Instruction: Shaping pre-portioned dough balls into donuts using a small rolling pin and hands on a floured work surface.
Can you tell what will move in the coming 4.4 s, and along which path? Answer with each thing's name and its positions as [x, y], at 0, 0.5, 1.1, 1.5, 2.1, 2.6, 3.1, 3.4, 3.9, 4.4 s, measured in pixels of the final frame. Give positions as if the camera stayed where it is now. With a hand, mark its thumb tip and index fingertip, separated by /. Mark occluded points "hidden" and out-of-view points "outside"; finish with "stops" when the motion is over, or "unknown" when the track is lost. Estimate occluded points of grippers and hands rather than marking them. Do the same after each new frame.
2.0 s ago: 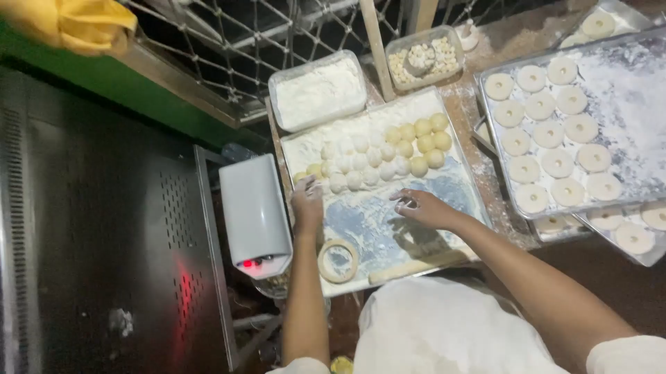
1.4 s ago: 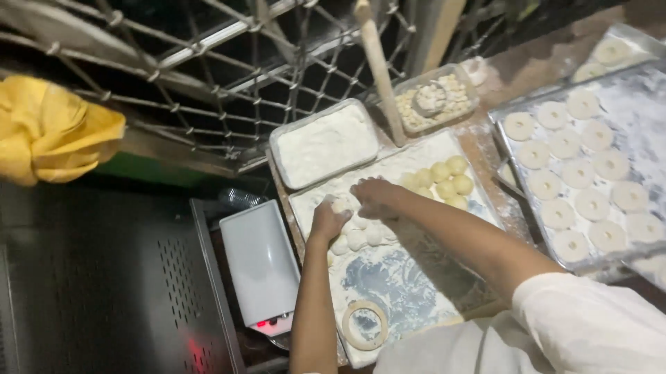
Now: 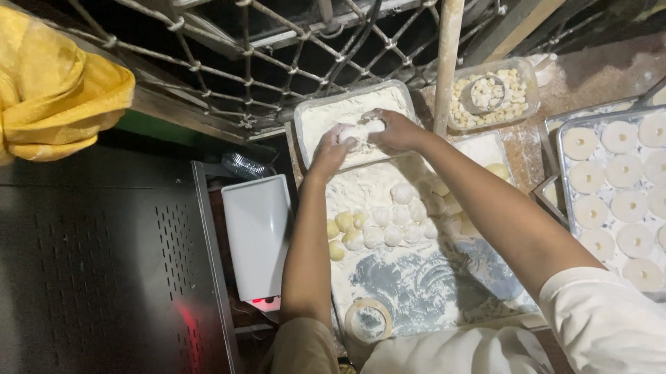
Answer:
floured dough ball: [348, 135] [413, 280] [422, 280] [422, 280] [422, 280] [422, 283] [421, 286] [408, 294] [398, 292] [397, 291]
floured dough ball: [373, 127] [468, 265] [469, 267] [469, 267] [469, 267] [473, 272] [487, 281] [492, 279] [492, 279] [478, 283]
floured dough ball: [402, 193] [402, 193] [410, 195] [385, 167] [370, 134] [451, 270] [462, 302] [465, 298] [444, 289] [446, 290]
left hand: [357, 141]/[353, 129] [444, 296]/[444, 277] [423, 205]/[407, 186] [410, 176]/[394, 156] [384, 150]/[369, 123] [464, 285]/[460, 266] [463, 317]/[443, 280] [427, 317]/[424, 293] [412, 315]/[406, 292] [447, 299]/[446, 278]
right hand: [377, 135]/[376, 121] [457, 286]/[454, 264] [481, 302]/[489, 280] [494, 318]/[495, 303] [523, 299]/[523, 280] [474, 294]/[466, 274] [499, 301]/[491, 279] [469, 309]/[453, 296] [447, 302]/[434, 283] [478, 294]/[472, 274]

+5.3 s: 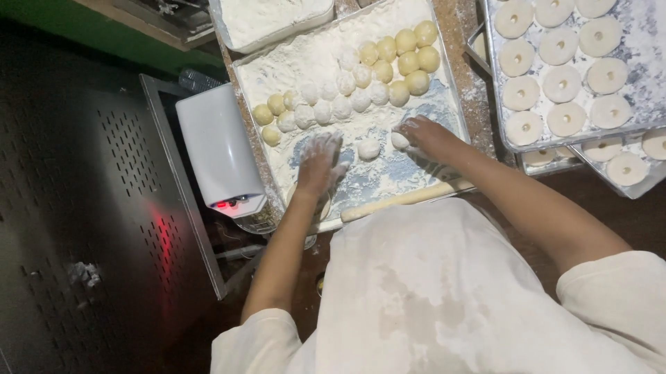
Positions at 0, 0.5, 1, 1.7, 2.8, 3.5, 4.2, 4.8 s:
small wooden rolling pin: [404, 199] [404, 199] [404, 199] [404, 199] [373, 154] [377, 148] [381, 147] [380, 130]
floured dough ball: [327, 152] [333, 158] [336, 160] [337, 157] hidden hidden [335, 133] [335, 139]
left hand: [349, 166]/[340, 137] [338, 173]/[336, 153] [344, 175]/[339, 153] [336, 170]/[334, 148] [330, 157]/[323, 159] [346, 146]/[331, 120] [358, 155]/[332, 131] [358, 124]/[323, 94]
right hand: [410, 151]/[404, 134] [406, 153]/[402, 135] [409, 157]/[407, 133] [435, 160]/[438, 133] [403, 128]/[415, 128] [391, 127]/[405, 96] [393, 138]/[416, 108] [397, 112]/[417, 85]

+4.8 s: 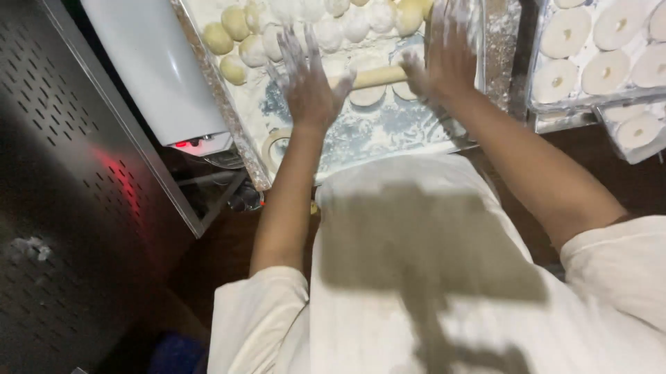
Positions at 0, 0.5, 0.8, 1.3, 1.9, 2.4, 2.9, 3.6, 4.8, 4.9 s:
small wooden rolling pin: [379, 76] [394, 162] [394, 162] [394, 162] [394, 162] [394, 162] [407, 159] [399, 139] [380, 52] [376, 88]
floured dough ball: [321, 88] [320, 94] [325, 103] [317, 100] [318, 103] [317, 96] stops
floured dough ball: [407, 83] [408, 74] [416, 87] [435, 81] [419, 88] [425, 85] [423, 83] [419, 87] [426, 75] [426, 75]
left hand: [352, 71]/[306, 25] [325, 113]/[313, 89] [320, 113]/[313, 97] [307, 115]/[302, 109] [320, 116]/[304, 98] [368, 124]/[376, 99] [349, 186]/[347, 171] [345, 162]/[343, 143] [350, 39]/outside [359, 82]/[315, 43]
right hand: [405, 57]/[436, 17] [416, 95]/[414, 59] [419, 93]/[432, 80] [374, 101]/[369, 66] [400, 89]/[409, 68] [431, 94]/[443, 62] [436, 86]/[440, 62] [426, 95]/[430, 61] unknown

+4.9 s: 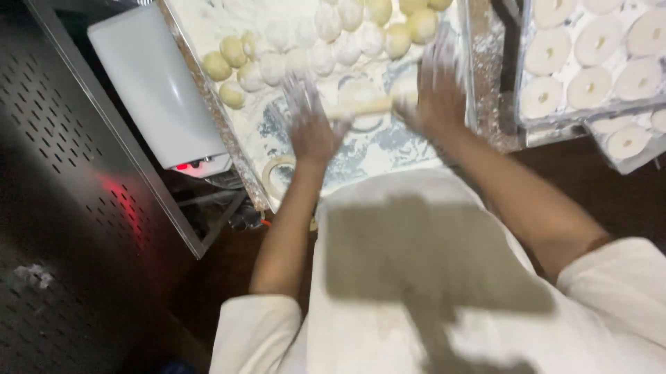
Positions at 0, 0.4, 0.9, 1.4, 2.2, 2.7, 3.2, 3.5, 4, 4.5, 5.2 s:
small wooden rolling pin: [369, 106] [379, 122] [390, 161] stops
wooden shaping ring: [284, 178] [284, 178] [282, 155] [323, 118] [330, 146] [327, 158] [332, 122] [300, 113] [323, 115] [378, 109] [370, 102]
floured dough ball: [313, 115] [313, 115] [313, 115] [325, 118] [329, 146] [331, 162] [336, 128] [296, 110] [329, 118] [301, 113] [301, 113]
floured dough ball: [361, 103] [361, 103] [361, 103] [361, 103] [361, 103] [361, 103] [361, 103] [361, 103] [361, 103] [361, 103] [382, 107]
left hand: [352, 101]/[309, 66] [367, 158]/[328, 114] [316, 180]/[273, 155] [351, 145]/[315, 101] [432, 135]/[408, 89] [336, 133]/[278, 114] [350, 150]/[320, 109] [335, 129]/[275, 115] [351, 139]/[303, 98] [401, 143]/[378, 103] [379, 107]/[370, 84]
right hand: [403, 77]/[423, 48] [406, 136]/[428, 87] [438, 149]/[440, 140] [436, 152]/[439, 143] [413, 134]/[428, 116] [439, 123]/[448, 121] [434, 133]/[441, 134] [439, 123]/[446, 120] [439, 133]/[443, 132] [441, 137]/[448, 137] [437, 130]/[449, 123]

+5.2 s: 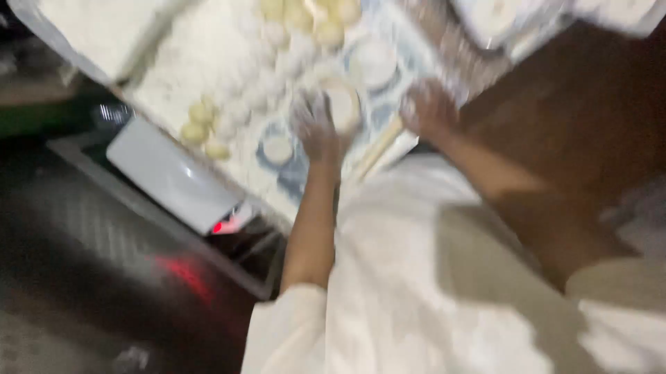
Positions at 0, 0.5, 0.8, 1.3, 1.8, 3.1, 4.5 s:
wooden shaping ring: [335, 107] [325, 111] [332, 111] [337, 115] [322, 117] [368, 50] [383, 81]
floured dough ball: [373, 62] [373, 62] [373, 62] [373, 62] [373, 62] [370, 48] [389, 87]
floured dough ball: [339, 108] [319, 111] [336, 111] [345, 122] [323, 124] [302, 111] [302, 111]
left hand: [339, 109]/[318, 94] [359, 123]/[312, 100] [359, 123]/[317, 95] [367, 134]/[334, 99] [356, 132]/[311, 109] [392, 112]/[367, 66] [399, 110]/[380, 62]
right hand: [404, 103]/[411, 92] [402, 91]/[407, 78] [403, 114]/[406, 101] [397, 103]/[401, 86] [407, 106]/[409, 93] [397, 136]/[399, 122] [447, 112]/[446, 96]

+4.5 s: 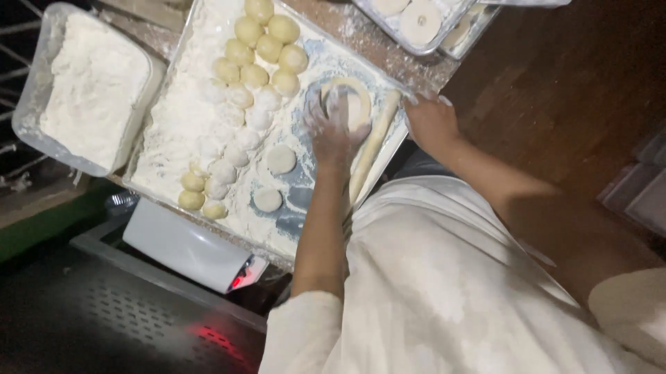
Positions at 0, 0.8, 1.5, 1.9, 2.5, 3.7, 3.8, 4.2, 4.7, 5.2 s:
wooden shaping ring: [344, 105] [340, 101] [350, 88] [350, 88] [343, 85] [338, 96] [326, 115] [286, 157] [302, 152] [305, 154]
floured dough ball: [350, 109] [334, 100] [355, 90] [356, 90] [348, 83] [342, 93] stops
floured dough ball: [281, 159] [281, 159] [281, 159] [281, 159] [281, 159] [281, 159] [281, 159] [281, 159] [294, 149] [309, 154]
left hand: [367, 127]/[336, 89] [370, 122]/[330, 91] [344, 80]/[317, 72] [376, 111]/[334, 70] [369, 101]/[337, 69] [370, 115]/[326, 92] [359, 126]/[301, 110] [320, 163]/[272, 162] [334, 159]/[292, 144] [336, 160]/[283, 150]
right hand: [411, 117]/[406, 103] [388, 122]/[391, 105] [380, 135]/[384, 127] [379, 135]/[384, 125] [379, 136]/[387, 125] [375, 126]/[384, 122] [381, 124]/[386, 113] [385, 150]/[390, 146] [388, 133]/[387, 126] [383, 140]/[377, 138]

